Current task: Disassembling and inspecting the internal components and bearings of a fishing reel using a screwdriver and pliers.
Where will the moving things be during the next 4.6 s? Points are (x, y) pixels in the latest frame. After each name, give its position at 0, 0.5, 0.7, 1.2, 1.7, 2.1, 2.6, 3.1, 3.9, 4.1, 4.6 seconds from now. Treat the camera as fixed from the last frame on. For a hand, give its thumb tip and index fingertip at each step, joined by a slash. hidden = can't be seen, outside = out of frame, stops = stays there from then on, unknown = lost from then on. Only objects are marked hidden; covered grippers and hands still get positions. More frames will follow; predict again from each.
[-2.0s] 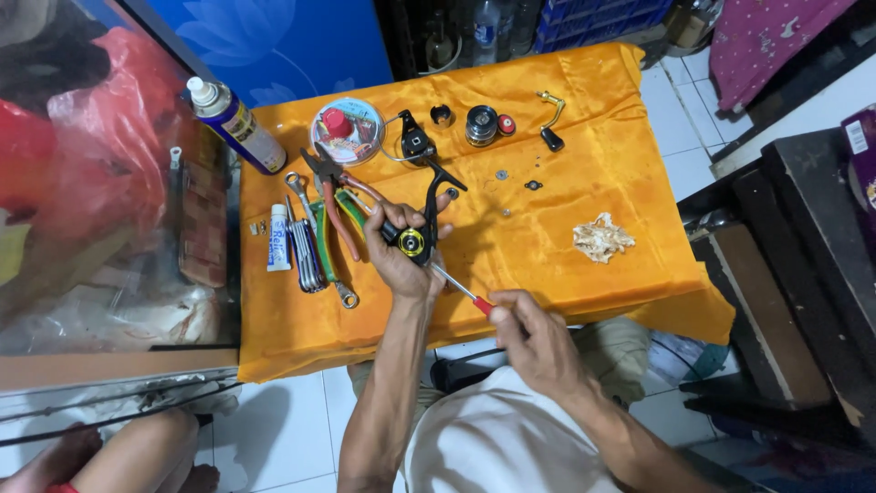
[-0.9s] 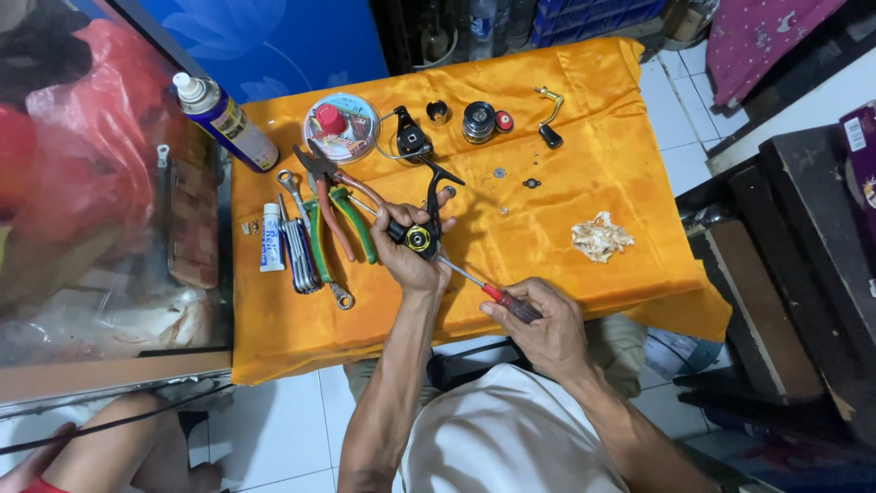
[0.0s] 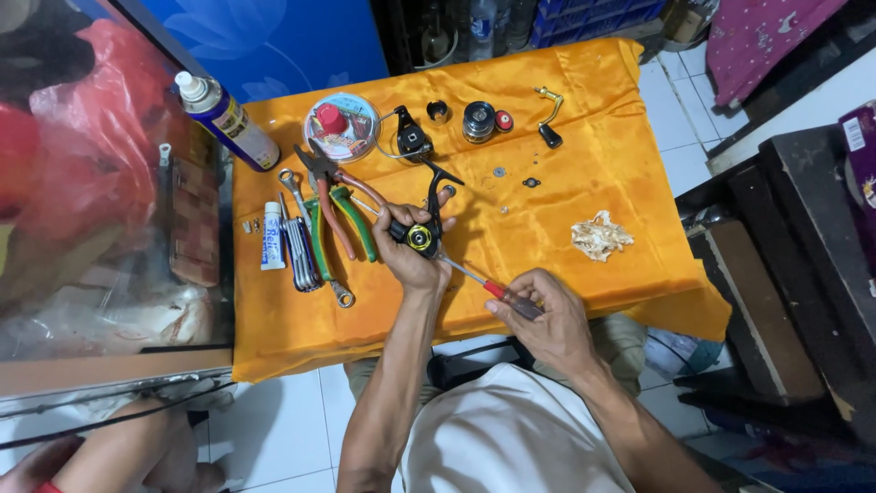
black and gold fishing reel body: (420, 238) (422, 238) (419, 238) (423, 239) (421, 238) (423, 238) (424, 237) (416, 235) (384, 251) (390, 248) (423, 246)
red-handled screwdriver: (495, 289) (496, 290) (494, 290) (497, 290) (496, 290) (497, 283) (496, 286) (499, 284) (526, 283) (527, 284) (500, 262)
left hand: (380, 210)/(406, 227) (382, 210)/(408, 225) (381, 209)/(405, 225) (383, 211)/(409, 228) (382, 212)/(407, 227) (382, 212)/(408, 227) (383, 210)/(410, 226) (376, 210)/(403, 225) (339, 230)/(367, 240) (348, 227)/(374, 238) (381, 215)/(408, 232)
right hand: (492, 304)/(509, 294) (494, 305)/(508, 300) (495, 304)/(508, 302) (495, 309)/(516, 294) (507, 298)/(505, 291) (504, 290)/(498, 276) (486, 284)/(483, 289) (489, 289)/(496, 283) (503, 294)/(464, 272) (501, 291)/(466, 263) (456, 264)/(443, 251)

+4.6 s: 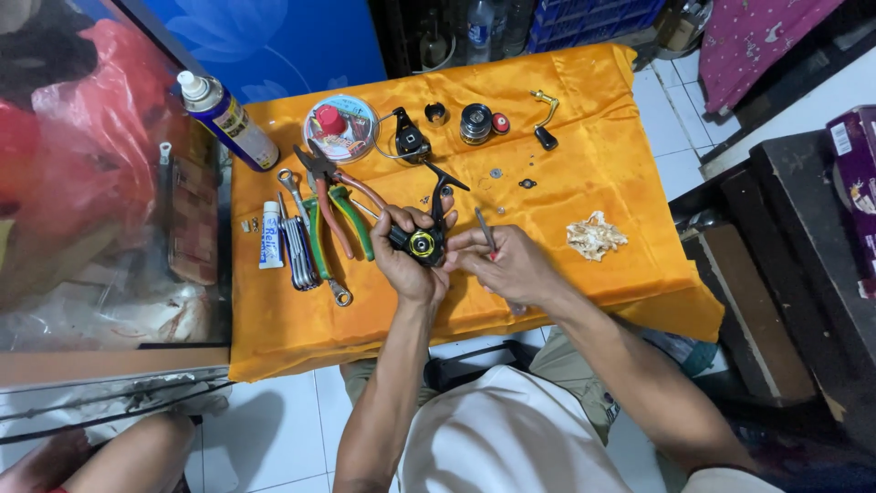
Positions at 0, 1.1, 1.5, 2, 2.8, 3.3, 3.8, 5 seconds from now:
black and gold fishing reel body: (422, 244) (442, 212) (441, 220) (439, 219) (437, 205) (442, 206) (466, 199) (465, 200)
red-handled screwdriver: (497, 259) (509, 244) (504, 251) (504, 253) (572, 253) (639, 261) hidden hidden
crumpled stained tissue: (594, 237) (594, 237) (594, 237) (594, 237) (594, 237) (597, 233) (485, 233) (461, 266)
left hand: (380, 213)/(407, 229) (400, 204)/(422, 190) (397, 213)/(424, 199) (391, 208)/(424, 198) (392, 207)/(420, 186) (390, 213)/(421, 181) (390, 212)/(446, 190) (380, 226)/(443, 190)
right hand: (454, 261)/(441, 248) (461, 237)/(469, 204) (461, 240)/(465, 213) (464, 237)/(467, 212) (537, 243)/(535, 224) (589, 243)/(591, 220) (479, 236)/(478, 218) (467, 285)/(448, 268)

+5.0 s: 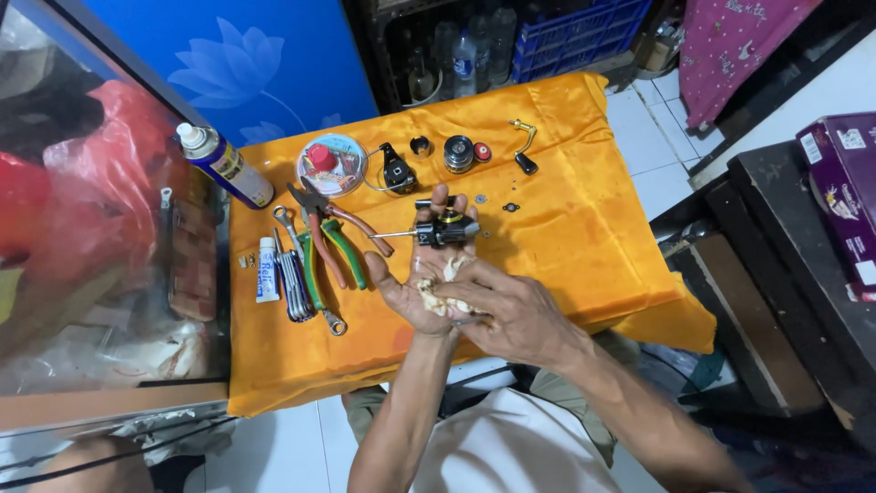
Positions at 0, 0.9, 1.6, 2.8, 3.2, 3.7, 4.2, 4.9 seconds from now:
black and gold fishing reel body: (448, 229) (434, 231) (413, 250) (384, 268) (396, 267) (406, 270) (420, 277) (386, 274)
red-handled screwdriver: hidden (487, 295) (513, 271) (638, 240) (639, 238) (558, 265) (482, 292) (505, 299)
crumpled stained tissue: (443, 292) (454, 255) (471, 244) (611, 231) (604, 223) stops
left hand: (368, 257)/(426, 220) (382, 241)/(412, 223) (368, 241)/(393, 244) (343, 254)/(367, 259) (358, 249)/(383, 257) (362, 250)/(387, 261) (378, 252)/(399, 264) (343, 253)/(369, 265)
right hand: (452, 309)/(433, 294) (472, 271)/(453, 255) (479, 255)/(473, 230) (589, 235)/(593, 217) (587, 245)/(597, 199) (524, 274)/(518, 258) (435, 290)/(431, 282) (469, 308)/(479, 303)

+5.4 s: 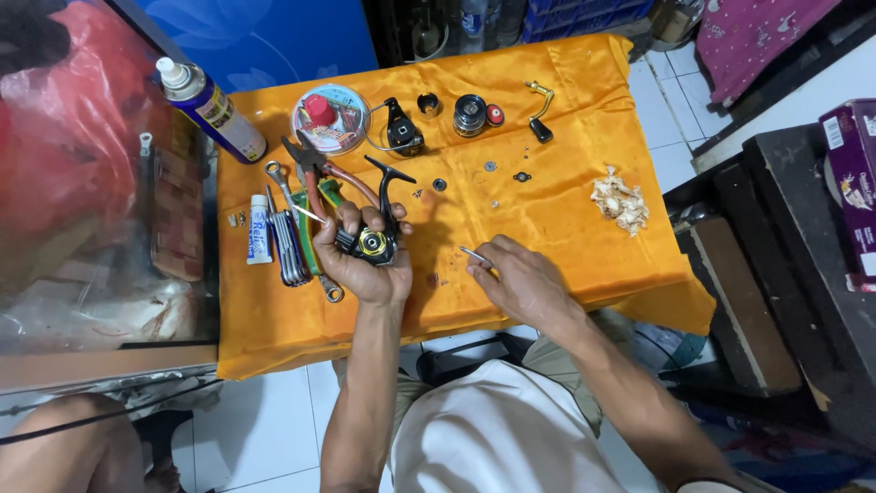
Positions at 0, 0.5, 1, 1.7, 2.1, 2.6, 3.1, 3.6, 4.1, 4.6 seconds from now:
black and gold fishing reel body: (374, 242) (360, 246) (363, 245) (348, 253) (355, 251) (364, 253) (403, 253) stops
red-handled screwdriver: (506, 271) (511, 276) (660, 197) (507, 285) (505, 275) (493, 264) (507, 272) stops
left hand: (326, 223)/(352, 234) (300, 225)/(330, 241) (325, 227)/(307, 178) (290, 235)/(319, 246) (293, 232)/(325, 243) (318, 233)/(342, 244) (362, 230)/(383, 243) stops
right hand: (473, 272)/(478, 272) (486, 280)/(487, 278) (644, 192)/(648, 198) (477, 285)/(457, 271) (470, 271)/(457, 260) (463, 264)/(460, 259) (467, 251)/(466, 257) (469, 251)/(468, 258) (464, 260)/(462, 262) (465, 264)/(464, 257)

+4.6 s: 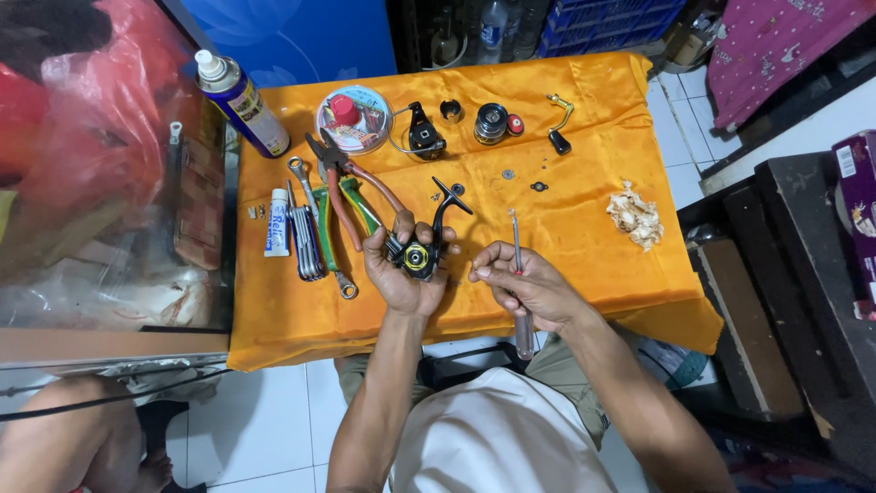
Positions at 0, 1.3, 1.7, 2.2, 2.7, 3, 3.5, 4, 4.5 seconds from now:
black and gold fishing reel body: (416, 257) (389, 240) (425, 249) (431, 248) (444, 239) (455, 228) (446, 215) (426, 215) (439, 226)
red-handled screwdriver: (520, 286) (524, 272) (505, 280) (501, 273) (507, 266) (513, 261) (527, 266) (537, 277) (553, 267)
small black curved reel cover: hidden hidden hidden hidden hidden hidden (471, 244) (478, 259) (501, 251)
left hand: (378, 230)/(400, 242) (350, 227)/(373, 228) (393, 221)/(412, 235) (399, 211)/(416, 231) (409, 202)/(429, 223) (415, 196)/(437, 213) (411, 194)/(436, 201) (391, 198)/(414, 200) (401, 206)/(427, 211)
right hand: (480, 270)/(478, 264) (491, 273)/(481, 265) (459, 271)/(451, 260) (455, 263)/(450, 251) (460, 264)/(460, 249) (472, 254)/(469, 240) (478, 259)/(485, 239) (484, 273)/(489, 253) (512, 270)/(516, 251)

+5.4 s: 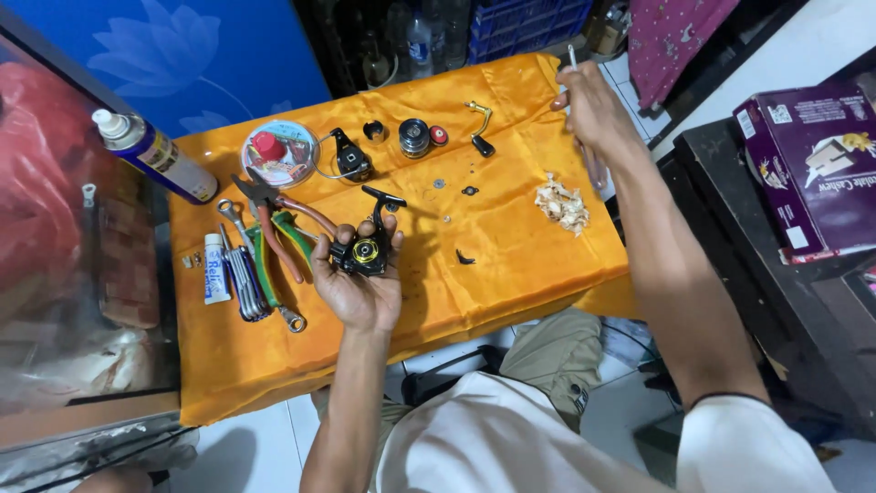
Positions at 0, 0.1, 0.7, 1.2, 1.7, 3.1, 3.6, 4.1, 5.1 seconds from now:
black and gold fishing reel body: (365, 252) (363, 252) (359, 258) (358, 257) (357, 260) (373, 239) (364, 228) (372, 229) (366, 255)
red-handled screwdriver: (584, 120) (573, 110) (538, 127) (537, 135) stops
crumpled stained tissue: (561, 205) (561, 205) (561, 205) (519, 227) (457, 252) (398, 251) (414, 214) (384, 239) (401, 273)
left hand: (323, 241)/(349, 242) (320, 240)/(346, 244) (316, 247)/(343, 250) (316, 245)/(339, 250) (312, 248)/(338, 251) (335, 229)/(364, 224) (313, 221)/(346, 215) (337, 217)/(366, 214) (316, 232)/(344, 239)
right hand: (568, 71)/(560, 81) (557, 68)/(552, 80) (522, 113)/(540, 91) (516, 234)/(509, 222) (457, 267)/(457, 265) (419, 264)/(397, 246) (440, 219)/(431, 215) (420, 265)/(394, 254) (418, 290)/(409, 279)

